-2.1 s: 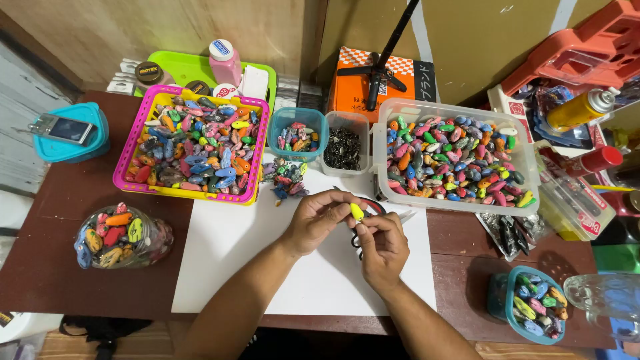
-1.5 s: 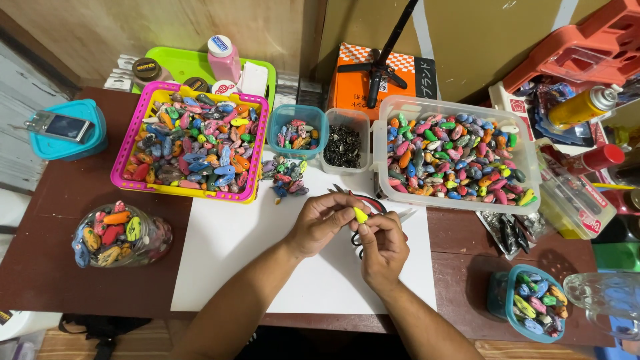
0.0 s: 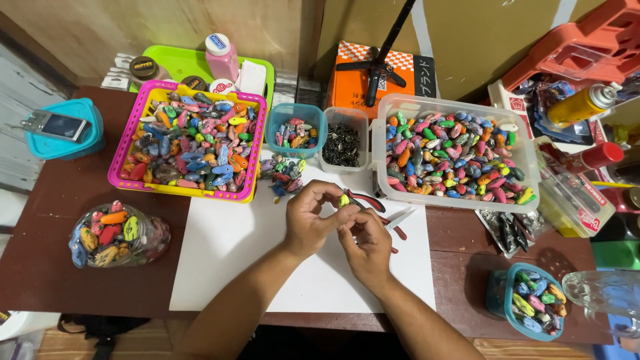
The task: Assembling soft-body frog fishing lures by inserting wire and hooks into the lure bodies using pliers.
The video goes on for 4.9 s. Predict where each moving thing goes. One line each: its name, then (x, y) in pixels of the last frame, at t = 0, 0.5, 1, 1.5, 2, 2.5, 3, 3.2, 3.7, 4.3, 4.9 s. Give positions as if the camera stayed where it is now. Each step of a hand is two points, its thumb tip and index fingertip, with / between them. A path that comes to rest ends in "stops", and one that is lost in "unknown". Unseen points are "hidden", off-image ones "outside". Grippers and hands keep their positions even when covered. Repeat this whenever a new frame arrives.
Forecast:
yellow soft frog lure: (344, 201) (344, 201) (348, 197) (359, 219) (350, 210) (348, 214) (350, 212) (348, 214) (346, 212) (348, 211) (345, 215)
left hand: (356, 209)/(340, 192) (357, 210)/(340, 191) (352, 204)/(343, 195) (368, 220)/(368, 214) (352, 209)/(354, 207) (351, 215)/(356, 206) (355, 216)/(359, 209) (355, 216)/(358, 212) (350, 215)/(351, 210) (356, 216)/(359, 209) (354, 220)/(354, 215)
right hand: (339, 224)/(345, 223) (341, 222)/(346, 223) (353, 215)/(352, 213) (374, 215)/(371, 208) (405, 199)/(407, 193) (357, 219)/(354, 205) (362, 216)/(359, 206) (363, 215)/(360, 207) (365, 215)/(360, 209) (365, 216)/(363, 212) (362, 219)/(358, 220)

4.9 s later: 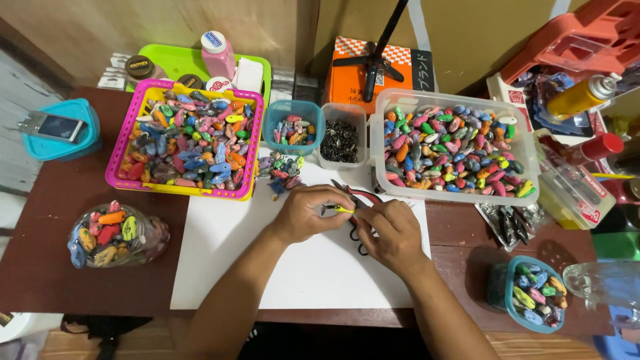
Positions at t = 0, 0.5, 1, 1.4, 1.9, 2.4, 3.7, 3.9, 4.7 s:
yellow soft frog lure: (342, 209) (343, 213) (338, 216) (338, 215) (348, 215) (358, 206) stops
left hand: (351, 214)/(351, 209) (349, 217)/(347, 213) (344, 221)/(343, 216) (344, 222)/(343, 215) (353, 219)/(352, 209) (344, 201)/(350, 197) (350, 197)/(348, 199) stops
right hand: (359, 213)/(355, 213) (365, 218)/(360, 220) (360, 226)/(357, 228) (364, 228)/(365, 231) (358, 216)/(349, 206) (367, 209)/(361, 199) stops

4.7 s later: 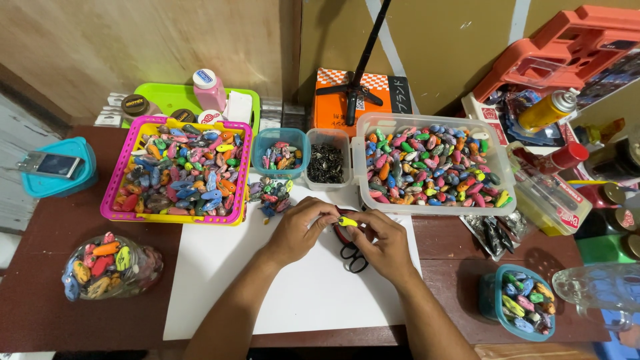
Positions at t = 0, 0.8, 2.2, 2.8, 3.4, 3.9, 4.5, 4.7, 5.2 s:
left hand: (332, 215)/(338, 216) (334, 212)/(341, 209) (332, 214)/(336, 211) (338, 223)/(339, 215) (345, 225)/(348, 219) (344, 224)/(343, 219) (346, 221)/(345, 221) (346, 221)/(344, 222) (343, 222)/(343, 227)
right hand: (349, 226)/(345, 213) (352, 222)/(349, 208) (367, 217)/(366, 216) (357, 215)/(354, 211) (351, 225)/(349, 220) (349, 226)/(348, 223) (355, 222)/(352, 219) stops

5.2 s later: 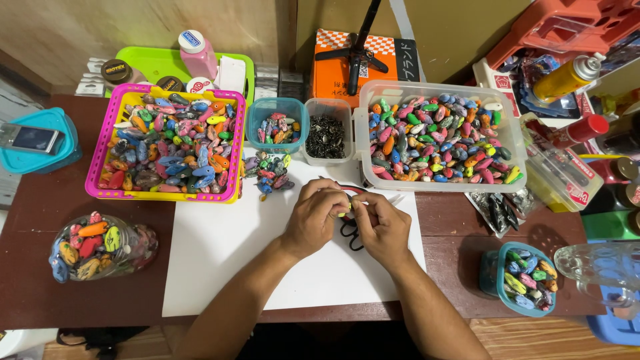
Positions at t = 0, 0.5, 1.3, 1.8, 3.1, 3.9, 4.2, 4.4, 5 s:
yellow soft frog lure: (344, 211) (345, 207) (347, 209) (313, 178) (336, 193) (339, 201) (338, 205) (339, 205) (348, 202)
left hand: (346, 204)/(346, 209) (343, 200)/(343, 200) (351, 213)/(336, 200) (307, 173)/(313, 165) (332, 191)/(333, 171) (346, 205)/(340, 183) (343, 204)/(344, 198) (344, 204)/(346, 200) (348, 203)/(350, 200)
right hand: (355, 203)/(353, 198) (358, 202)/(356, 196) (359, 202)/(354, 196) (340, 216)/(337, 210) (347, 206)/(346, 199) (353, 199)/(346, 190) (350, 201)/(345, 194) (350, 201)/(347, 195) (355, 198)/(353, 195)

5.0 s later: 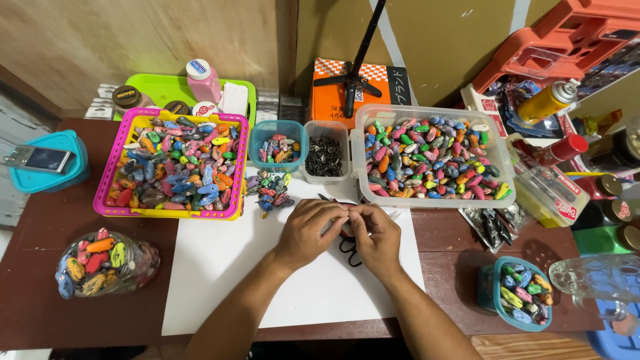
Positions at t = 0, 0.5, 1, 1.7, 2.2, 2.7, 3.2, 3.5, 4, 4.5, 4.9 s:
yellow soft frog lure: (345, 215) (337, 204) (339, 213) (339, 212) (333, 207) (337, 211) (343, 225) (339, 225) (337, 222) (341, 218) (343, 221)
left hand: (345, 216)/(347, 213) (338, 208)/(337, 197) (338, 215)/(339, 200) (334, 213)/(335, 202) (331, 207)/(328, 193) (337, 212)/(336, 195) (341, 219)/(346, 214) (338, 218)/(342, 214) (336, 212)/(338, 216) (338, 218)/(347, 210) (339, 220)/(346, 212)
right hand: (352, 211)/(349, 209) (349, 216)/(343, 212) (350, 218)/(347, 217) (340, 222)/(339, 221) (344, 222)/(342, 216) (349, 220)/(346, 216) (351, 221)/(350, 222) (346, 226)/(344, 222) (341, 230)/(340, 218) (350, 227)/(351, 216) (352, 229)/(351, 218)

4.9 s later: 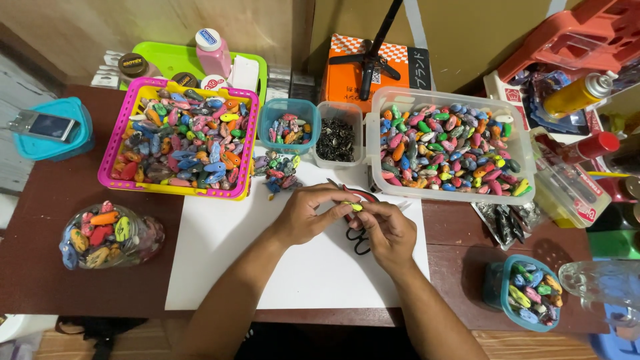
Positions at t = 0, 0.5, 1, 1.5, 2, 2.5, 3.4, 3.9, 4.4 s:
yellow soft frog lure: (355, 207) (351, 205) (352, 205) (350, 203) (349, 202) (355, 202) (352, 199) (332, 181) (333, 183)
left hand: (351, 206)/(359, 198) (349, 209)/(359, 196) (347, 207)/(360, 195) (350, 213)/(358, 194) (349, 205)/(353, 191) (349, 203)/(353, 195) (349, 201)/(354, 194) (330, 185)/(333, 175) (337, 191)/(335, 175)

